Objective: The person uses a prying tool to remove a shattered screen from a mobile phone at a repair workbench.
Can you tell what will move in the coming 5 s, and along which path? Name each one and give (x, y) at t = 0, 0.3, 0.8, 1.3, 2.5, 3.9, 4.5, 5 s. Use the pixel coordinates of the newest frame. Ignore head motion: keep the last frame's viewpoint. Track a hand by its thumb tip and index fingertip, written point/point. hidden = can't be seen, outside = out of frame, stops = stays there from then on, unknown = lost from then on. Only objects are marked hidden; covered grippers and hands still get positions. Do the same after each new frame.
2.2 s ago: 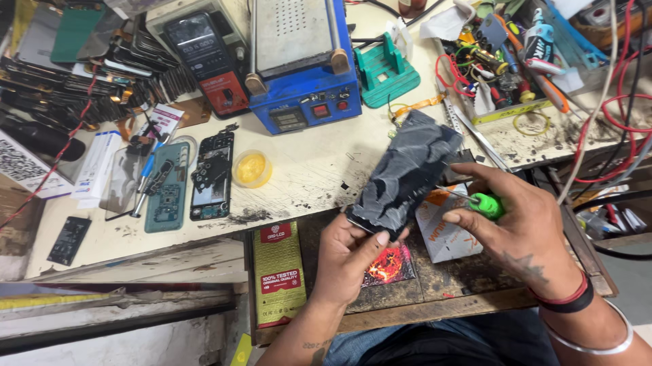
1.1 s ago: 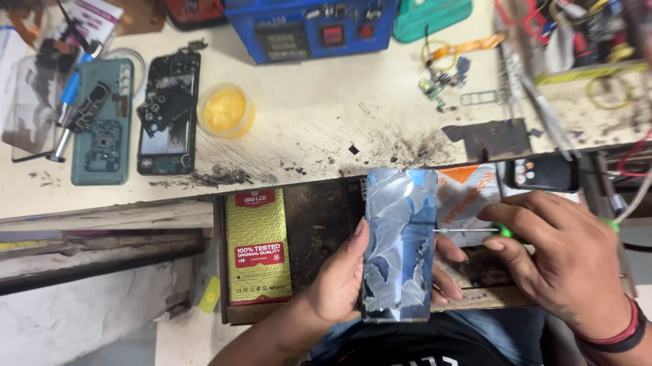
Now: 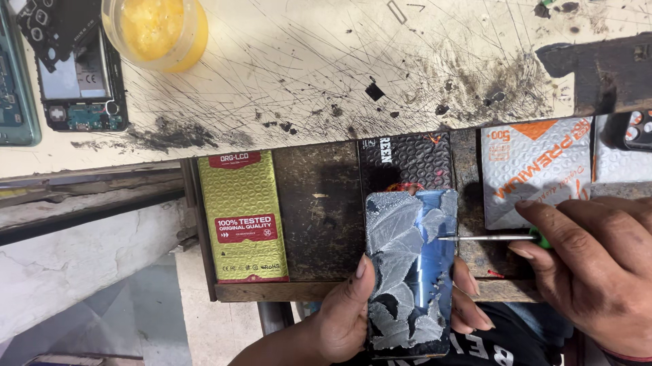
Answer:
green-handled corded prying tool: (538, 238) (534, 236) (536, 233) (533, 234) (529, 230) (526, 223) (527, 219) (528, 217)
left hand: (356, 255)/(466, 274) (352, 256)/(455, 281) (355, 262)/(456, 275) (360, 266)/(457, 272) (356, 264)/(452, 285) stops
right hand: (512, 233)/(528, 204) (510, 231)/(522, 205) (512, 230)/(524, 198) (510, 231)/(517, 198) (505, 225)/(515, 188) (502, 220)/(514, 183) (501, 215)/(514, 179) (507, 217)/(516, 181)

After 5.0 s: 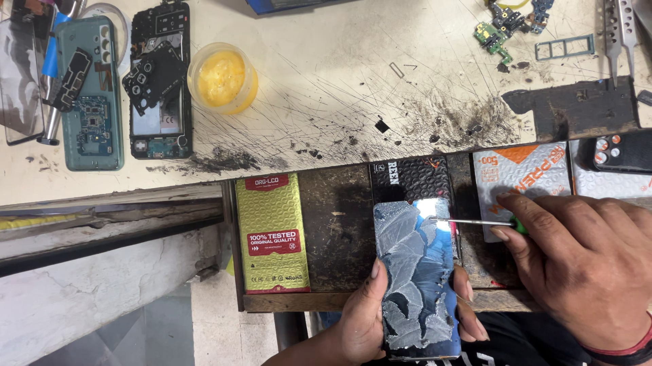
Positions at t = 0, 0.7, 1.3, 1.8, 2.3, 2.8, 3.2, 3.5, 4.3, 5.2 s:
green-handled corded prying tool: (519, 225) (514, 222) (517, 219) (517, 219) (517, 217) (516, 217) (517, 215) (516, 213) stops
right hand: (502, 225)/(506, 194) (499, 224)/(514, 195) (503, 221)/(514, 192) (504, 222)/(512, 193) (503, 217)/(504, 185) (504, 221)/(507, 189) (507, 220)/(510, 186) stops

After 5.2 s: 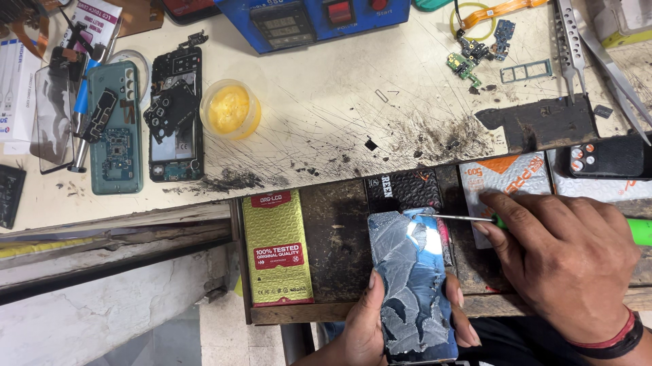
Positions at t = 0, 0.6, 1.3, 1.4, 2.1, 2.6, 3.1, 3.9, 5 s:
phone screen with flaking grey film: (412, 286) (409, 286) (411, 285) (411, 285) (409, 283) (410, 284) (415, 282) (426, 234) (415, 227)
green-handled corded prying tool: (498, 221) (499, 221) (500, 218) (500, 219) (501, 216) (509, 210) (516, 216) (541, 178) (533, 174)
left hand: (365, 266)/(446, 306) (363, 265)/(447, 297) (365, 265)/(446, 301) (365, 266)/(447, 297) (363, 264)/(447, 282) (366, 270)/(454, 293) (370, 264)/(462, 285) (384, 224)/(469, 209) (362, 213)/(453, 241)
right hand: (488, 227)/(489, 197) (490, 229)/(490, 196) (490, 225)/(489, 194) (490, 226)/(490, 195) (492, 223)/(492, 194) (493, 212)/(505, 190) (501, 221)/(505, 188) (514, 186)/(530, 160) (505, 171)/(526, 154)

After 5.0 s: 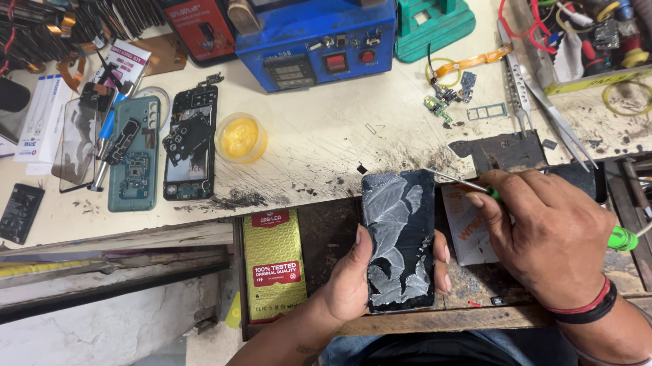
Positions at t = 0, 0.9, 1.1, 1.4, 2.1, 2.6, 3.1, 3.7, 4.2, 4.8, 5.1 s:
phone screen with flaking grey film: (399, 240) (409, 245) (407, 244) (406, 246) (405, 244) (403, 240) (401, 239) (399, 243) (386, 230) stops
green-handled corded prying tool: (495, 194) (492, 200) (491, 199) (492, 200) (499, 198) (499, 194) (502, 194) (511, 190) (473, 215) stops
left hand: (352, 225)/(434, 255) (369, 230)/(438, 241) (365, 232)/(437, 232) (366, 237)/(436, 230) (359, 234)/(435, 227) (359, 228)/(435, 229) (357, 226)/(436, 225) (352, 232)/(433, 227) (341, 215)/(418, 232) (343, 215)/(421, 225) (345, 213)/(420, 222)
right hand: (473, 193)/(488, 178) (470, 201)/(482, 182) (470, 199)/(484, 183) (474, 201)/(486, 186) (481, 196)/(493, 186) (481, 193)/(490, 178) (481, 193)/(492, 178) (490, 186)/(505, 176) (461, 222)/(464, 203) (455, 219)/(464, 198) (454, 216)/(463, 195)

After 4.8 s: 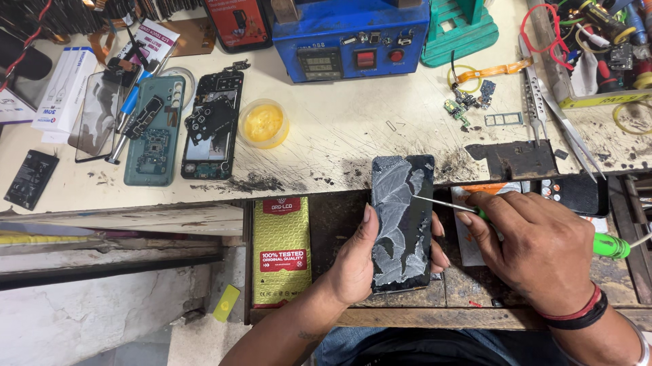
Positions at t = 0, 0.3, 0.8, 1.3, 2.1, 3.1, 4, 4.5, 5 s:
phone screen with flaking grey film: (401, 224) (402, 223) (402, 222) (402, 223) (405, 220) (386, 188) (402, 213) (402, 226) (408, 226)
green-handled corded prying tool: (483, 213) (483, 212) (484, 210) (484, 210) (511, 205) (513, 210) (514, 207) (491, 210) (489, 214)
left hand: (361, 207)/(433, 223) (363, 205)/(432, 219) (364, 204)/(431, 224) (363, 206)/(432, 223) (375, 202)/(423, 212) (348, 189)/(397, 170) (362, 193)/(427, 199) (364, 205)/(435, 229) (370, 207)/(440, 229)
right hand: (465, 219)/(473, 200) (464, 216)/(473, 197) (467, 213)/(478, 195) (468, 211)/(479, 195) (485, 210)/(497, 190) (488, 214)/(509, 203) (490, 210)/(510, 198) (469, 217)/(480, 197) (470, 218)/(479, 197)

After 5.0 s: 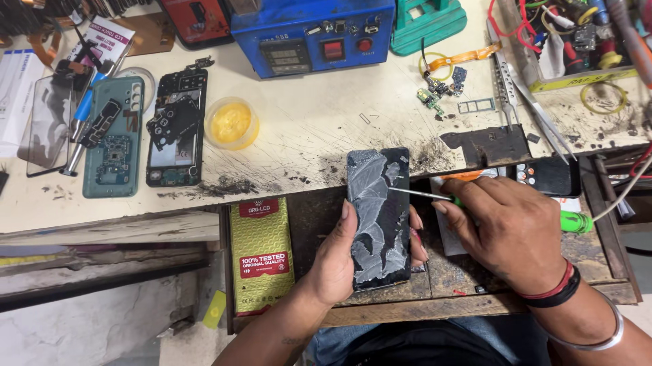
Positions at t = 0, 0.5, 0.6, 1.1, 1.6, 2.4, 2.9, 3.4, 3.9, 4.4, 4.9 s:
right hand: (440, 206)/(447, 185) (446, 198)/(457, 182) (446, 197)/(458, 181) (444, 201)/(454, 184) (448, 198)/(461, 184) (446, 197)/(460, 182) (445, 198)/(459, 185) (441, 203)/(454, 186) (448, 194)/(462, 181) (439, 204)/(450, 188) (443, 198)/(456, 185)

